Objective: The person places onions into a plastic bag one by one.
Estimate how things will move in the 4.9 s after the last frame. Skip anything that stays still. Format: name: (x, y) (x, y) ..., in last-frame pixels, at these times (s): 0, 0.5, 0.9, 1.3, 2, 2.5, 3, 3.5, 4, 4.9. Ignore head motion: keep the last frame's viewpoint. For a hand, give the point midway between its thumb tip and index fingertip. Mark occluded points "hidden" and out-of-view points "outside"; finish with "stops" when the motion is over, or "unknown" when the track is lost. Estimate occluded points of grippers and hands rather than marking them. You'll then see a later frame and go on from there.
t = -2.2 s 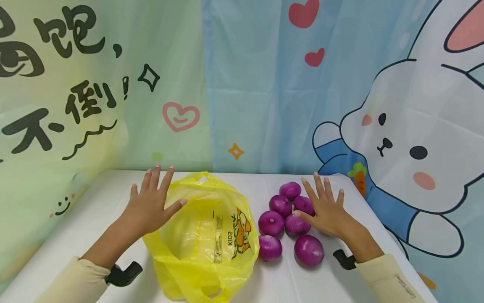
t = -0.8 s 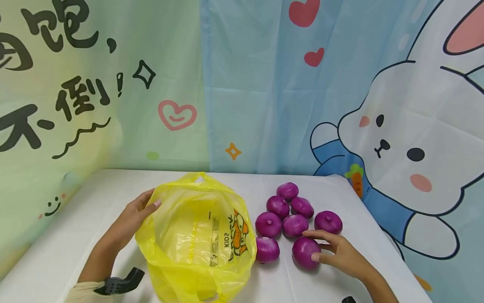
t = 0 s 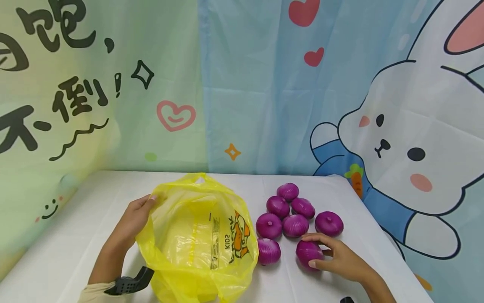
yellow plastic bag: (198, 239) (200, 240) (200, 240) (202, 241) (203, 241) (205, 242) (207, 244) stops
purple onion: (309, 254) (301, 240) (287, 227) (272, 214) (242, 201) (219, 217) (210, 233) (209, 239) (213, 248) (213, 245)
left hand: (169, 194) (170, 195) (171, 196) (172, 196) (174, 198) (178, 197) (181, 200) (182, 201) (179, 200) (167, 196)
right hand: (310, 246) (302, 232) (290, 219) (275, 208) (248, 192) (223, 209) (210, 227) (209, 233) (209, 228) (251, 197)

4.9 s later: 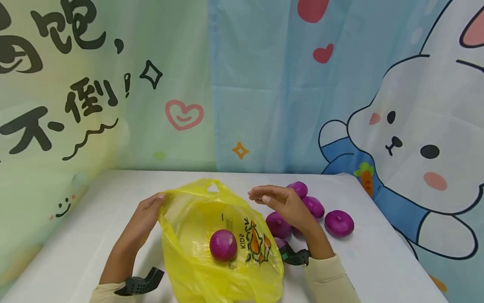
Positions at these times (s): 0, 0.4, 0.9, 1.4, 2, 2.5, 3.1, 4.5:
purple onion: (281, 246) (281, 246) (281, 246) (283, 253) (284, 255) (283, 241) (284, 215) (239, 209)
right hand: (261, 196) (268, 213) (277, 231) (277, 244) (275, 253) (280, 233) (288, 210) (245, 203)

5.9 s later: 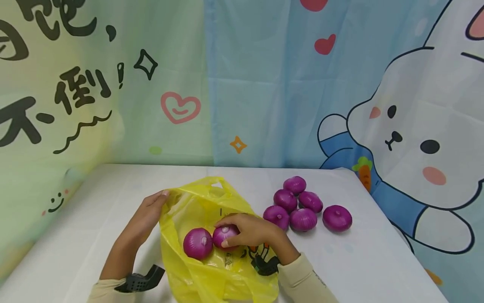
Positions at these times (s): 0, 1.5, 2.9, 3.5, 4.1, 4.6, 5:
purple onion: (276, 218) (276, 218) (276, 218) (277, 220) (274, 219) (273, 217) (269, 205)
right hand: (225, 233) (232, 233) (278, 204) (278, 209) (268, 218) (267, 215) (270, 201)

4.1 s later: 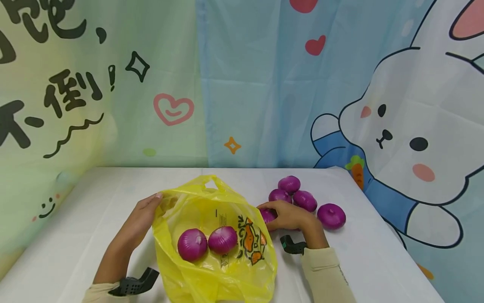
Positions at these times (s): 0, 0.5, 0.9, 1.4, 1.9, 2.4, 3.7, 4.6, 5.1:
purple onion: (268, 218) (267, 217) (263, 204) (258, 187) (243, 194) (218, 215) (221, 226) stops
right hand: (263, 218) (262, 215) (265, 201) (264, 184) (250, 190) (225, 210) (223, 223) (230, 218) (250, 211)

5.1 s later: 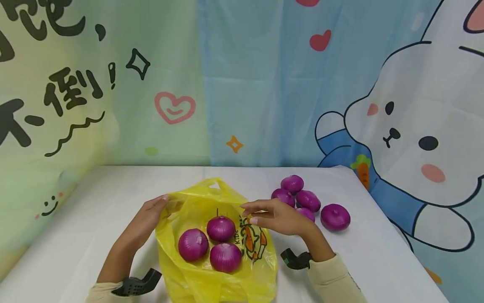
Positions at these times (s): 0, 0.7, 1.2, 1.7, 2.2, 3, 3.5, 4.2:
purple onion: (306, 215) (306, 215) (306, 215) (299, 223) (286, 222) (284, 211) (282, 195) (244, 192)
right hand: (252, 212) (287, 212) (309, 213) (305, 216) (292, 219) (291, 209) (289, 194) (255, 192)

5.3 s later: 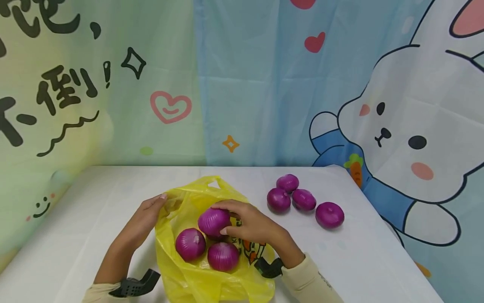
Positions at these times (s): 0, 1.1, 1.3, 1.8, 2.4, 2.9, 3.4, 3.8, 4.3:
purple onion: (215, 221) (227, 215) (225, 217) stops
right hand: (223, 217) (234, 212) (232, 214) (233, 207) (250, 188) (262, 183) (275, 188) (277, 191) (271, 200)

